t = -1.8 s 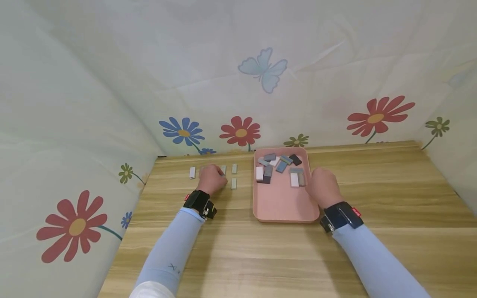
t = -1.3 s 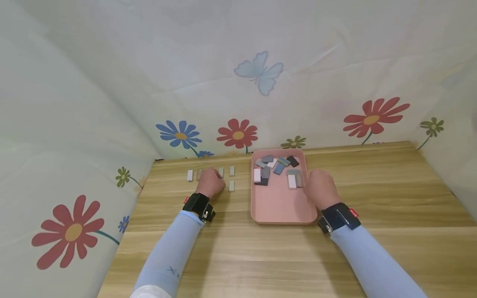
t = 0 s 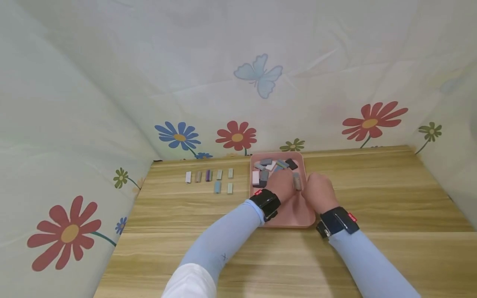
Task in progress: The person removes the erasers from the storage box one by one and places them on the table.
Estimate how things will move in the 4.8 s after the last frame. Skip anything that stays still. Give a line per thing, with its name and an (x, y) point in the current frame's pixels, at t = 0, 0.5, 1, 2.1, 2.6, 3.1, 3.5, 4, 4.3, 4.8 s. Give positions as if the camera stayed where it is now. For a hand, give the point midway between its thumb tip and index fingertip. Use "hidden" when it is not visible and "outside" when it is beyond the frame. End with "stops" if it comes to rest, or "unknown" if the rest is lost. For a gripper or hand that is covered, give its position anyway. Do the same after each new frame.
white eraser: hidden hidden hidden (211, 175) (209, 182) (208, 183) (208, 185) stops
left hand: (293, 183) (293, 183) (288, 188) (214, 181) (211, 185) (211, 185) (216, 181) (269, 166) (295, 169) (303, 178)

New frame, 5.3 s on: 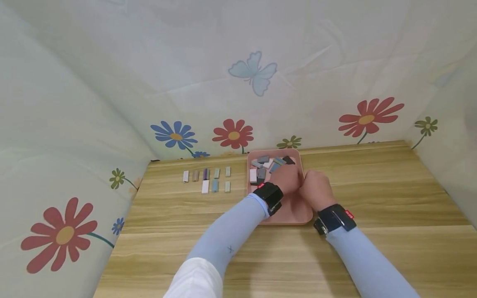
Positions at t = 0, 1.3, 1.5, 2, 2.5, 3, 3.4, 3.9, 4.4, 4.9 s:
brownish-gray eraser: hidden (250, 173) (223, 170) (191, 175) hidden hidden hidden (195, 188) stops
left hand: (300, 176) (256, 177) (232, 171) (201, 175) (202, 182) (203, 183) (211, 165) (277, 160) (299, 175) (298, 176)

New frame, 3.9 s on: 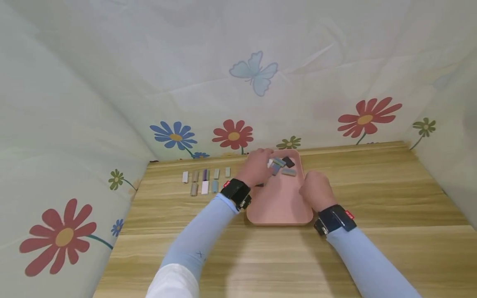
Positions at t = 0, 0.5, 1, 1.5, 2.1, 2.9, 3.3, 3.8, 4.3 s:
gray-green eraser: (289, 172) hidden hidden hidden hidden (211, 168) (184, 174) (181, 185) (184, 187)
left hand: (277, 160) (299, 175) (298, 176) (299, 174) (291, 186) (222, 167) (193, 172) (189, 185) (189, 187)

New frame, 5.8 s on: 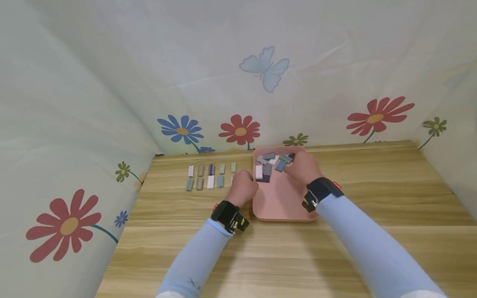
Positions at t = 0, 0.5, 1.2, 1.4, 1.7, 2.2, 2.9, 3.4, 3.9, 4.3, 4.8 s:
blue eraser: (280, 166) hidden hidden hidden hidden (320, 153) (330, 164) (328, 167) (330, 167) stops

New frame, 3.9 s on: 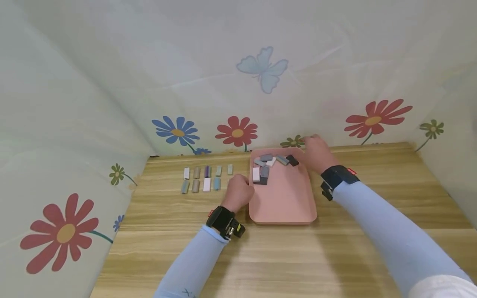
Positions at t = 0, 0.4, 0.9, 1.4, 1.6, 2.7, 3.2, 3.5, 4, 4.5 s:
green and blue eraser: (282, 160) hidden hidden hidden hidden (350, 152) hidden hidden hidden (342, 169)
right hand: (299, 149) (279, 157) (277, 156) (280, 166) (281, 171) (348, 154) (342, 162) (339, 164) (338, 164) (331, 153)

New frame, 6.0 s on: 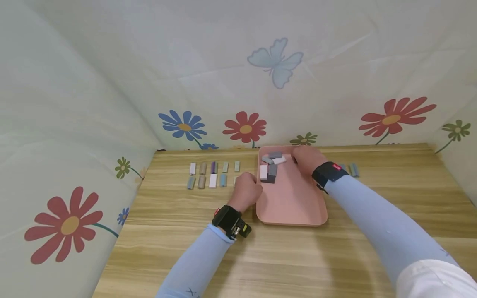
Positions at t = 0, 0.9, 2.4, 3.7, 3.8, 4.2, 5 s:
black eraser: (295, 160) (293, 176) (369, 163) (367, 172) stops
right hand: (296, 161) (294, 177) (365, 163) (363, 160) (358, 156) (308, 149) (284, 163)

